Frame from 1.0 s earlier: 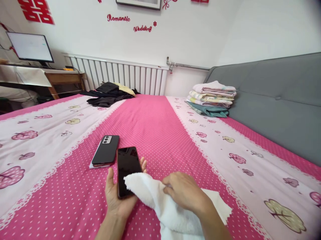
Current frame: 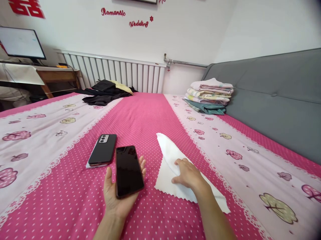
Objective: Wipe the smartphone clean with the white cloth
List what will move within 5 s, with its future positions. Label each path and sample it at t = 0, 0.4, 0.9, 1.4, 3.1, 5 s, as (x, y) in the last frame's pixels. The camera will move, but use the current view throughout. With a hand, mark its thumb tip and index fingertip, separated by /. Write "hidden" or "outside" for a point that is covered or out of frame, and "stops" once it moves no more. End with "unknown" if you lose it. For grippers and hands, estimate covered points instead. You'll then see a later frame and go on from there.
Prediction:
white cleaning cloth: (178, 173) (181, 168) (188, 167) (193, 169) (164, 177) (166, 176)
left hand: (110, 168)/(134, 156) (110, 168)/(133, 156) (111, 168)/(134, 156) (112, 169)/(134, 157) (147, 185)/(151, 178) unknown
right hand: (174, 181)/(176, 164) (199, 151)/(198, 144) (173, 172)/(172, 162) (170, 186)/(164, 169) (140, 173)/(146, 151) (141, 172)/(149, 151)

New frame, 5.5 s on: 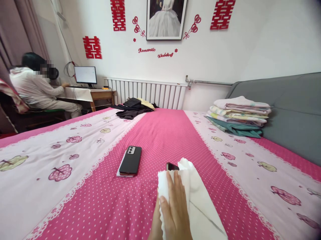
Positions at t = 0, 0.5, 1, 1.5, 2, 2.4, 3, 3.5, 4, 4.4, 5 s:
black smartphone with reddish edge: hidden (174, 167) (179, 185) (186, 213) (182, 203) (170, 198) (161, 192) stops
white cleaning cloth: (194, 198) (194, 197) (196, 199) (201, 213) (205, 207) (199, 203) (197, 204) (197, 204) (197, 204) (196, 204) hidden
right hand: (164, 195)/(169, 173) (167, 194)/(172, 173) (194, 179)/(193, 167) (201, 175)/(194, 183) (193, 175)/(191, 166) (177, 182)/(187, 167) (168, 187)/(176, 170) unknown

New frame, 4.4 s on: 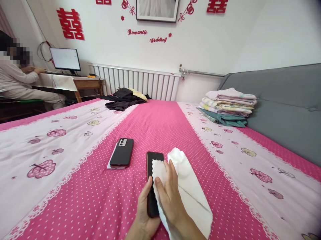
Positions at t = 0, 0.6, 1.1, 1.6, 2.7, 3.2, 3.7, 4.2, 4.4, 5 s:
black smartphone with reddish edge: (151, 183) (151, 183) (151, 182) (151, 182) (151, 182) (150, 183) (149, 181) (148, 160) (147, 159) (158, 160)
left hand: (155, 179)/(164, 173) (155, 179)/(164, 175) (155, 179)/(164, 175) (155, 179)/(163, 175) (155, 179)/(164, 175) (150, 177)/(163, 172) (149, 177)/(160, 172) (144, 175)/(155, 171) (139, 175)/(151, 169) (147, 180)/(161, 172)

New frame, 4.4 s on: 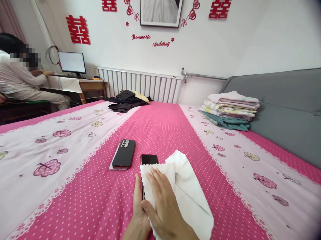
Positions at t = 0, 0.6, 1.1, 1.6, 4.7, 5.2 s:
black smartphone with reddish edge: (149, 160) (160, 161) (161, 218) (168, 198) hidden hidden
white cleaning cloth: (182, 193) (185, 195) (190, 198) (194, 198) (173, 184) (172, 191)
left hand: (141, 176)/(153, 171) (149, 181)/(163, 174) (165, 185)/(178, 186) (170, 187)/(183, 188) unknown
right hand: (143, 202)/(148, 174) (148, 195)/(154, 169) (160, 184)/(167, 160) (173, 174)/(181, 156) (136, 213)/(136, 187) (132, 225)/(127, 202)

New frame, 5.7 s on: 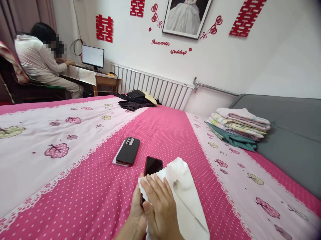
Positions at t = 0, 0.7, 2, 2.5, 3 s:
black smartphone with reddish edge: (152, 168) (156, 177) (174, 217) (171, 210) (168, 203)
white cleaning cloth: (180, 196) (185, 202) (199, 202) (198, 213) (197, 216)
left hand: (145, 180)/(149, 180) (152, 176)/(163, 173) (185, 206)/(188, 221) unknown
right hand: (143, 203)/(141, 180) (159, 185)/(170, 168) (193, 171)/(189, 183) (182, 173)/(188, 157) (190, 172)/(185, 162)

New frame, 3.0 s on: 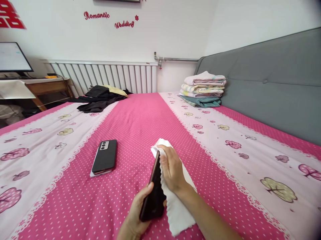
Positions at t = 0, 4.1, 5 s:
white cleaning cloth: (177, 190) (163, 181) (166, 184)
right hand: (163, 154)/(157, 147) (137, 194)/(127, 176) (166, 157)/(170, 147)

